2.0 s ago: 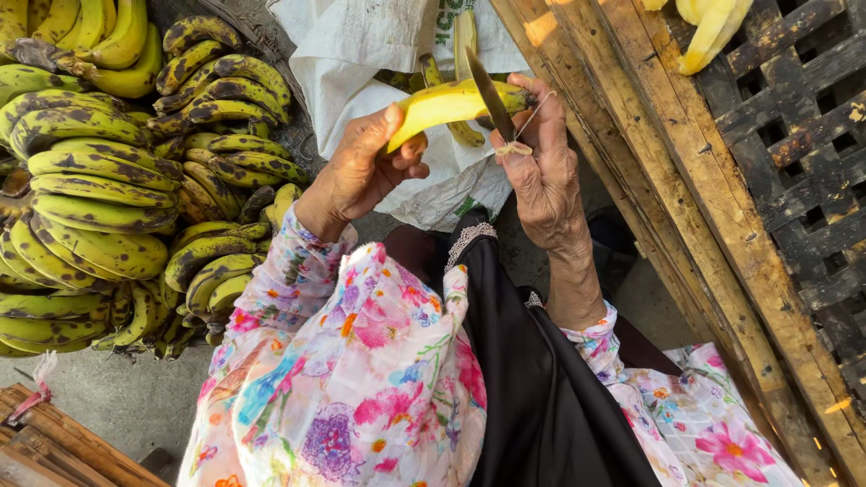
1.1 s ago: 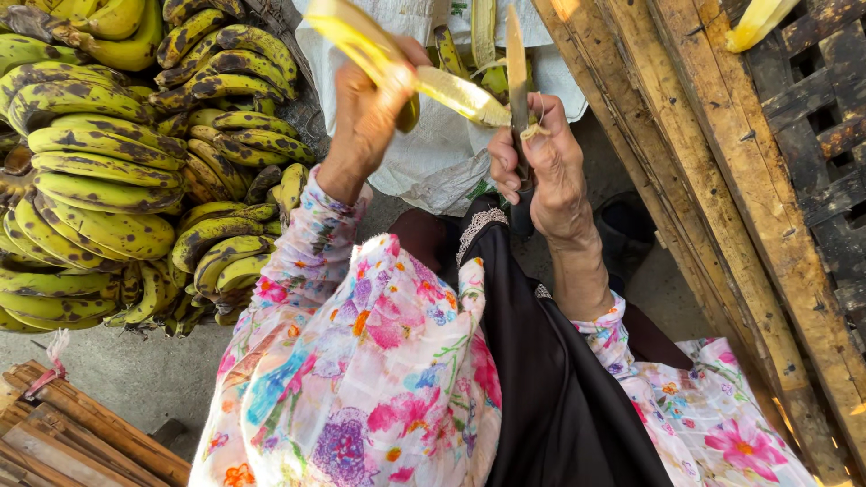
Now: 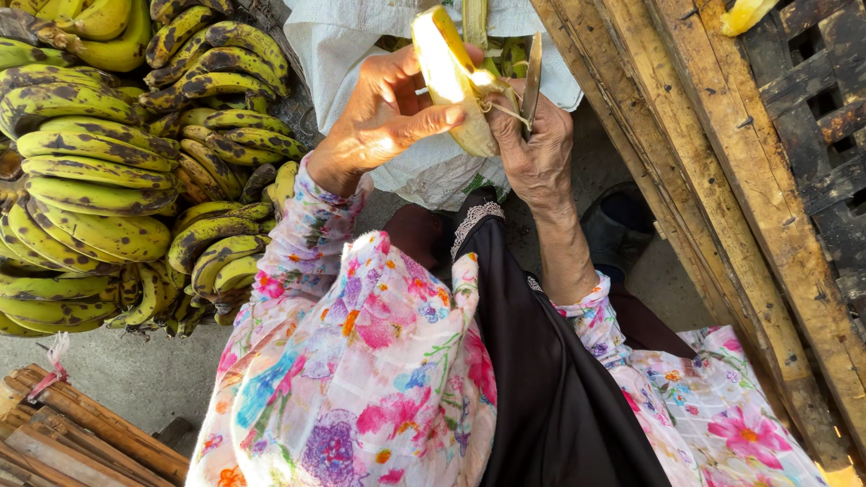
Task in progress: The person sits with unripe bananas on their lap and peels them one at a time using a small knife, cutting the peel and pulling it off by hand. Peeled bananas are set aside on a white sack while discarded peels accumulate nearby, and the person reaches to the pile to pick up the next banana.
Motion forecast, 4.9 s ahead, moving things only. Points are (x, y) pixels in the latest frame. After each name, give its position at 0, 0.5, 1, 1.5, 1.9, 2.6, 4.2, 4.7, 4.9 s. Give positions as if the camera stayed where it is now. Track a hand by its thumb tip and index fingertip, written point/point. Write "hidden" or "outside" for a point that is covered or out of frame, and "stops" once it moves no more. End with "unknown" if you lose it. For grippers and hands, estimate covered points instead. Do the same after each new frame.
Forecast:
small knife: (529, 95) (512, 107) (525, 109) (533, 97) (548, 82) (424, 110) (424, 91) (415, 98) (408, 98)
yellow-green banana: (451, 81) (430, 81) (419, 86) (397, 107) (338, 73) (376, 70) (361, 45) stops
banana peel: hidden hidden (459, 81) (446, 78) (459, 66) (395, 41) stops
left hand: (467, 123)/(479, 68) (452, 113)/(429, 21) (437, 114)/(398, 14) (404, 124)/(389, 27) (342, 83)/(346, 6) (360, 28)/(389, 19) (401, 10)/(400, 3) unknown
right hand: (488, 105)/(487, 83) (474, 97)/(492, 77) (475, 95)/(480, 78) (472, 86)/(472, 80) (494, 59)/(499, 44) (405, 116)/(407, 108) (445, 103)/(425, 76) (435, 117)/(424, 97) (427, 116)/(417, 95)

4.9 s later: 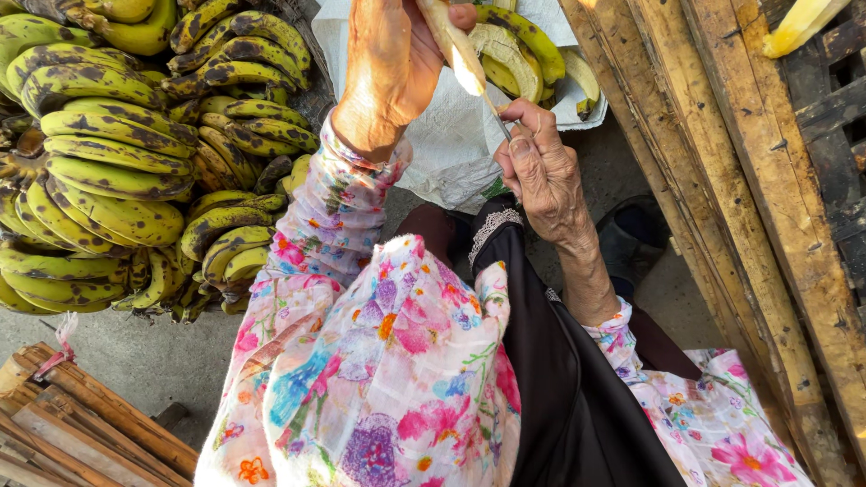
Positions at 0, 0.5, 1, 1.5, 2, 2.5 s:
small knife: (495, 115) (463, 93) (471, 71) (495, 74) (560, 77) (504, 102)
yellow-green banana: (459, 55) (459, 56) (488, 84) (495, 80) (474, 84) hidden
right hand: (518, 137)/(503, 113) (497, 133)/(502, 110) (505, 123)/(516, 98) (496, 119)/(522, 85) (550, 114)/(579, 85) (512, 143)/(529, 116)

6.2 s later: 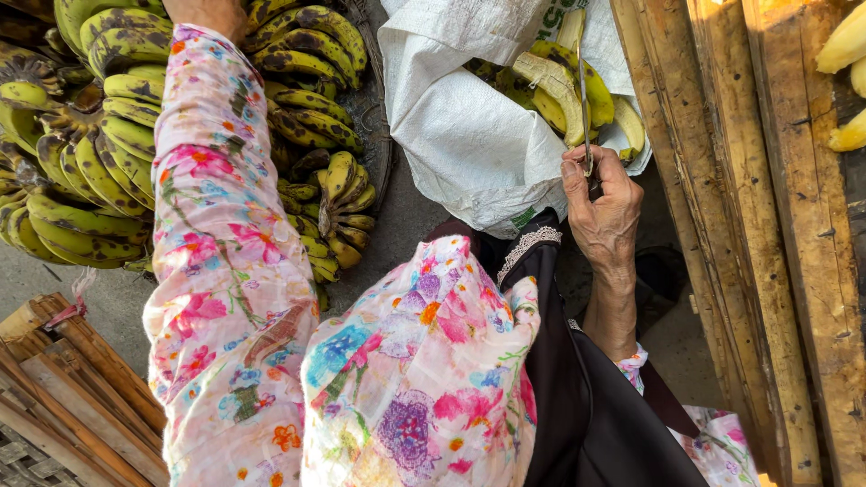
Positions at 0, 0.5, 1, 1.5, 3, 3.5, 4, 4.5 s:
small knife: (586, 122) (585, 124) (553, 101) (589, 104) (669, 141) (727, 154) (670, 139) (791, 212)
yellow-green banana: hidden hidden hidden (564, 108) (579, 126) (577, 134) (570, 138) (500, 42)
right hand: (566, 161)/(574, 155) (562, 157)/(570, 153) (568, 150)/(553, 118) (597, 155)/(620, 94) (604, 146)/(613, 122) (625, 153)/(625, 135) (598, 146)/(605, 134) (668, 174)/(668, 167)

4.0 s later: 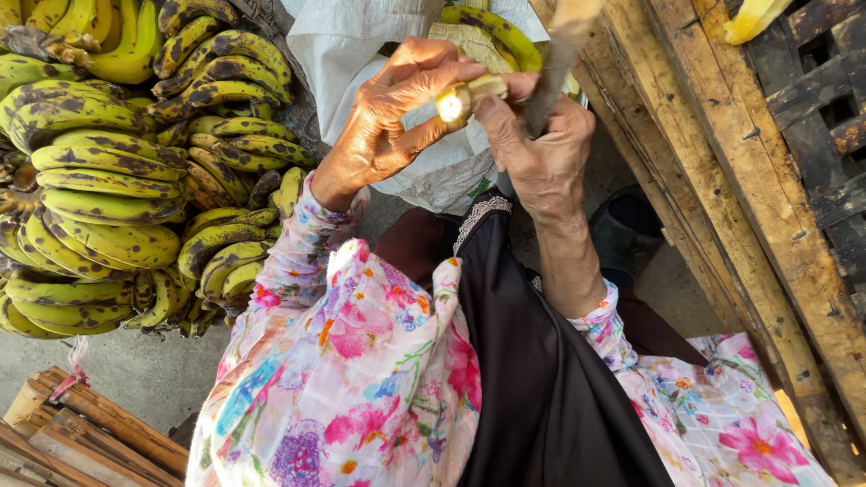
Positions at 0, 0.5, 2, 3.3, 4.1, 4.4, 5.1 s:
small knife: (552, 78) (683, 123) (560, 69) hidden (460, 84) (616, 91) (436, 79)
yellow-green banana: (457, 103) (363, 25) (460, 81) (372, 58) (392, 73) (395, 75) (411, 43)
banana peel: hidden hidden (481, 55) (486, 54) (482, 17) stops
left hand: (466, 121)/(474, 70) (296, 1)/outside (437, 83)/(463, 26) (329, 9)/(368, 2) outside/(416, 9) outside unknown
right hand: (483, 105)/(492, 91) (559, 115)/(560, 107) (498, 100)/(490, 83) (506, 80)/(535, 45) (430, 133)/(436, 122) (515, 120)/(508, 111) (470, 124)/(470, 87)

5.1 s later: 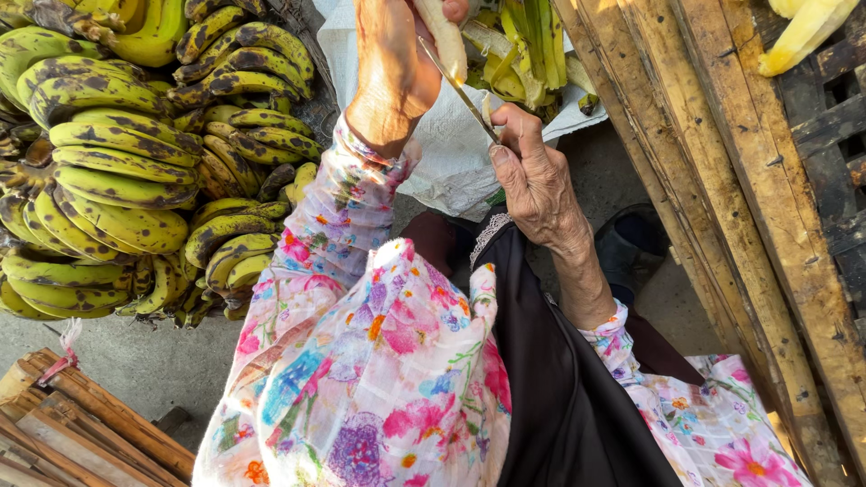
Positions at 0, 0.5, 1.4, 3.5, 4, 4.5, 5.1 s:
small knife: (470, 103) (473, 99) (492, 59) (472, 80) (485, 74) (503, 89) (514, 85)
yellow-green banana: (454, 70) (471, 47) (514, 86) hidden hidden hidden hidden
right hand: (498, 147)/(501, 113) (505, 140)/(516, 104) (520, 114)/(541, 81) (471, 122)/(474, 107) (483, 116)/(487, 101) (519, 144)/(519, 89) (525, 147)/(568, 68)

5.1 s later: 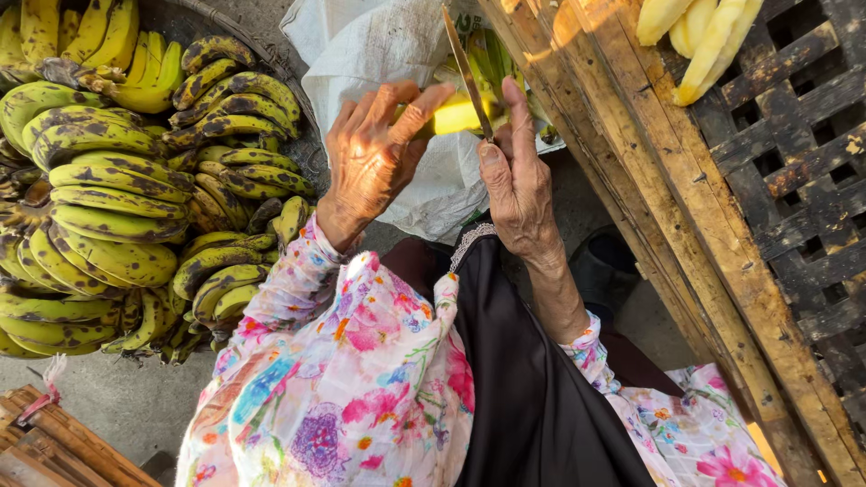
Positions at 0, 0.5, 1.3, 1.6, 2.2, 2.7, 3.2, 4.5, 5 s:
small knife: (476, 97) (506, 95) (477, 103) (485, 121) (498, 153) (551, 132) (585, 125) (476, 106) (450, 125)
yellow-green banana: (449, 116) (459, 132) (384, 76) (456, 90) (456, 119) (450, 122) (430, 95) (413, 92) hidden
banana peel: hidden hidden hidden hidden hidden (488, 98) (511, 96) (492, 79) (492, 79)
left hand: (431, 128)/(445, 85) (447, 146)/(452, 108) (389, 74)/(394, 40) (460, 115)/(477, 85) (485, 149)/(462, 93) (452, 129)/(452, 74) (433, 108)/(429, 58) (374, 29)/(411, 38) unknown
right hand: (488, 145)/(517, 84) (510, 134)/(503, 111) (448, 169)/(482, 131) (454, 151)/(475, 124) (477, 147)/(494, 137) (500, 136)/(505, 133) (516, 126)/(523, 120) (500, 130)/(498, 109) (475, 154)/(471, 131)

